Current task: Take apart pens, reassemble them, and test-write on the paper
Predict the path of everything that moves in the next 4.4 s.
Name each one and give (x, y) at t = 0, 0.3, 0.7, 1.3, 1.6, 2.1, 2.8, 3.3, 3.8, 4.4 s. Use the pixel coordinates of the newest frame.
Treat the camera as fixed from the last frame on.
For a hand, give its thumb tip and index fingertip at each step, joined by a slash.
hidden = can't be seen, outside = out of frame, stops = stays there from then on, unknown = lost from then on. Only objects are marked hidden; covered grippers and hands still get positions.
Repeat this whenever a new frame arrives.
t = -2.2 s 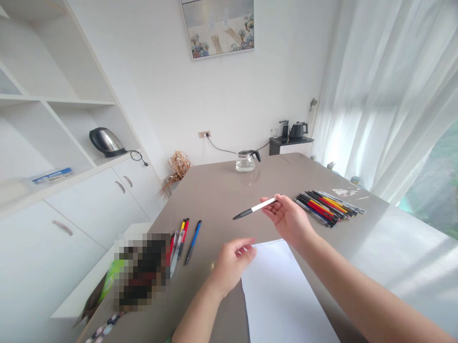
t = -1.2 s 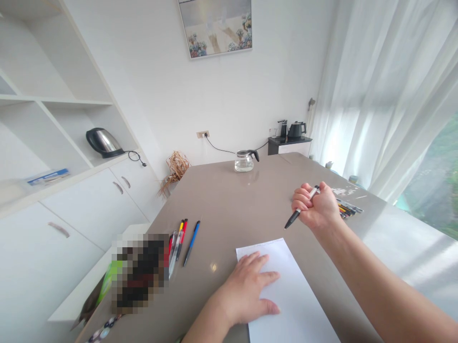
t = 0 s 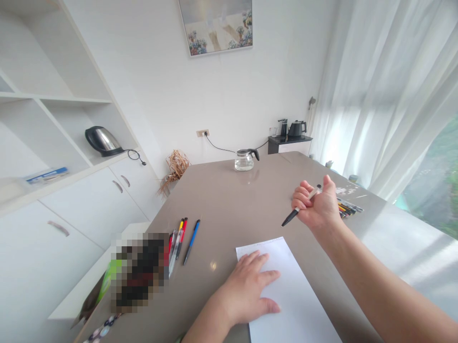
white pen with black grip: (301, 206) (285, 203) (276, 227) (284, 223) (278, 238) (276, 236) (277, 236) (277, 236) (288, 222) (304, 215)
white sheet of paper: (283, 292) (283, 292) (283, 292) (303, 296) stops
right hand: (317, 179)/(309, 185) (293, 190)/(283, 191) (266, 227)/(273, 229) (268, 225)/(267, 231) (266, 242)/(264, 247) (267, 241)/(267, 246) (267, 241)/(267, 246) (267, 240)/(269, 246) (284, 212)/(279, 214) (337, 196)/(320, 215)

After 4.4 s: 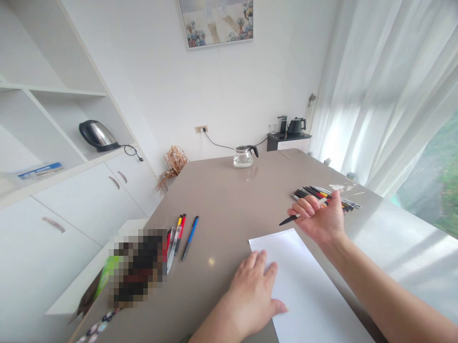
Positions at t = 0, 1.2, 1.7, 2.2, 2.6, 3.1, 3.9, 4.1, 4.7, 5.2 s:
white pen with black grip: (304, 211) (328, 185) (322, 196) stops
blue pen barrel: (190, 236) (190, 236) (190, 236) (190, 236) (190, 236) (193, 229) (253, 236) (250, 233) (259, 232) (259, 232)
right hand: (338, 192)/(320, 211) (338, 190)/(342, 188) (327, 201)/(327, 199) (320, 200)/(319, 200) (292, 245)/(291, 249) (292, 244)/(291, 247) (279, 251)/(278, 253) (275, 244)/(270, 234) (275, 229)/(272, 237) (275, 231)/(270, 238)

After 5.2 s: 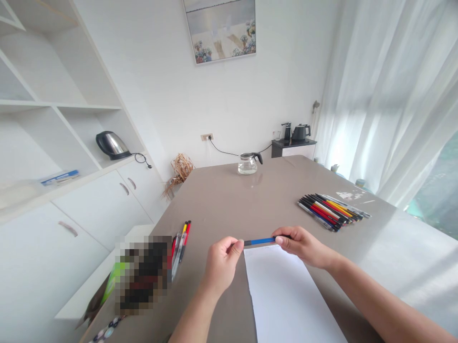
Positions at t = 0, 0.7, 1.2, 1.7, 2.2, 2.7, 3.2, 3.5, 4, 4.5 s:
left hand: (242, 242)/(241, 255) (238, 239)/(239, 241) (243, 241)/(242, 236) (243, 242)/(243, 232) (243, 242)/(242, 230) (241, 240)/(241, 230) (238, 239)/(239, 232) (240, 241)/(241, 230) (240, 241)/(240, 229) (238, 240)/(238, 226)

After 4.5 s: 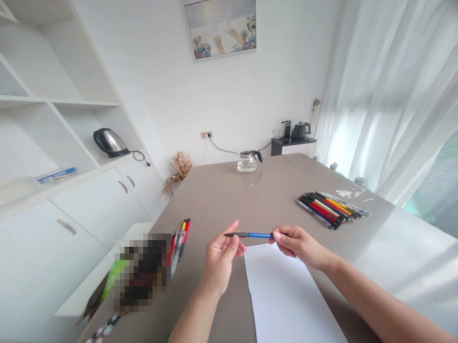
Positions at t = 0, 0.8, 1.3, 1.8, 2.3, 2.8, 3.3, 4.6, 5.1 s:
blue pen barrel: (261, 235) (261, 238) (260, 239) (260, 255) (260, 267) (261, 268) (262, 264) (264, 256) (263, 263)
black pen grip tip: hidden hidden hidden (237, 231) (237, 234) (229, 231) (221, 226) (217, 234) (218, 237)
small metal pen spring: hidden hidden hidden hidden hidden hidden (242, 241) (247, 228) (243, 238)
thin pen ink refill: hidden hidden hidden hidden hidden (247, 253) (247, 247) (251, 235) (249, 245)
left hand: (237, 237)/(237, 224) (237, 238)/(238, 235) (236, 236)/(239, 235) (242, 239)/(244, 233) (239, 238)/(242, 234) (230, 235)/(234, 232) (220, 229)/(223, 227) (224, 235)/(221, 234) (245, 240)/(248, 241)
right hand: (277, 235)/(273, 247) (276, 237)/(272, 249) (276, 238)/(271, 250) (266, 265)/(262, 267) (266, 278)/(264, 277) (268, 278)/(264, 277) (268, 274)/(265, 273) (269, 267)/(267, 266) (269, 273)/(267, 272)

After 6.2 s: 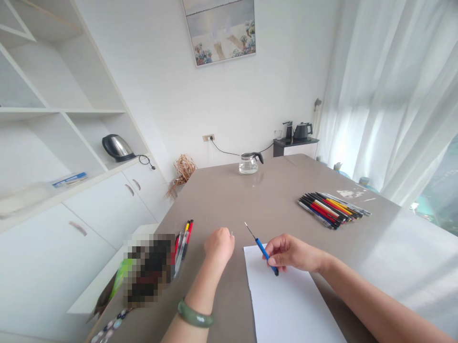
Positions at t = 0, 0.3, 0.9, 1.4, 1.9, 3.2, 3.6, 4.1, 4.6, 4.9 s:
blue pen barrel: (266, 254) (266, 253) (265, 254) (264, 254) (263, 255) (266, 254) (265, 247) (264, 237) (267, 244) (260, 236)
thin pen ink refill: (251, 232) (253, 231) (250, 232) (249, 231) (248, 234) (246, 235) (241, 232) stops
left hand: (233, 237)/(230, 241) (233, 236)/(229, 240) (235, 234)/(235, 239) (249, 233)/(254, 231) (247, 231)/(248, 229) (243, 226)/(240, 231) (249, 236)/(252, 238) (268, 258)/(269, 256) (266, 261)/(266, 263) (250, 240)/(250, 237)
right hand: (271, 265)/(267, 263) (272, 263)/(269, 263) (270, 263)/(266, 262) (269, 262)/(267, 262) (268, 264)/(267, 265) (271, 263)/(269, 262) (268, 253)/(267, 255) (265, 245)/(262, 233) (270, 232)/(269, 235) (272, 230)/(274, 239)

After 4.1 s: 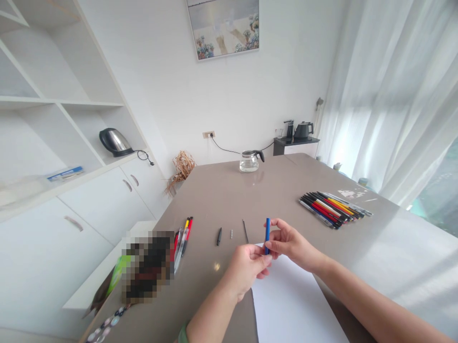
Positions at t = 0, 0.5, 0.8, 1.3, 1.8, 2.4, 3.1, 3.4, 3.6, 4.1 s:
blue pen barrel: (268, 235) (270, 243) (263, 235) (263, 242) (250, 226) (239, 222) (242, 224) (267, 235) (272, 237) (278, 237)
left hand: (272, 257)/(272, 255) (269, 260)/(269, 262) (254, 238)/(253, 235) (250, 236)/(249, 231) (236, 229)/(237, 229) (226, 226)/(226, 226) (230, 228)/(230, 228) (255, 241)/(255, 239) (263, 246)/(263, 252) (268, 251)/(267, 262)
right hand: (269, 244)/(265, 231) (274, 230)/(273, 234) (276, 228)/(277, 237) (270, 239)/(272, 248) (276, 234)/(270, 233) (256, 233)/(256, 230) (258, 235)/(257, 228) (275, 233)/(270, 231) (277, 231)/(275, 235) (275, 233)/(274, 244)

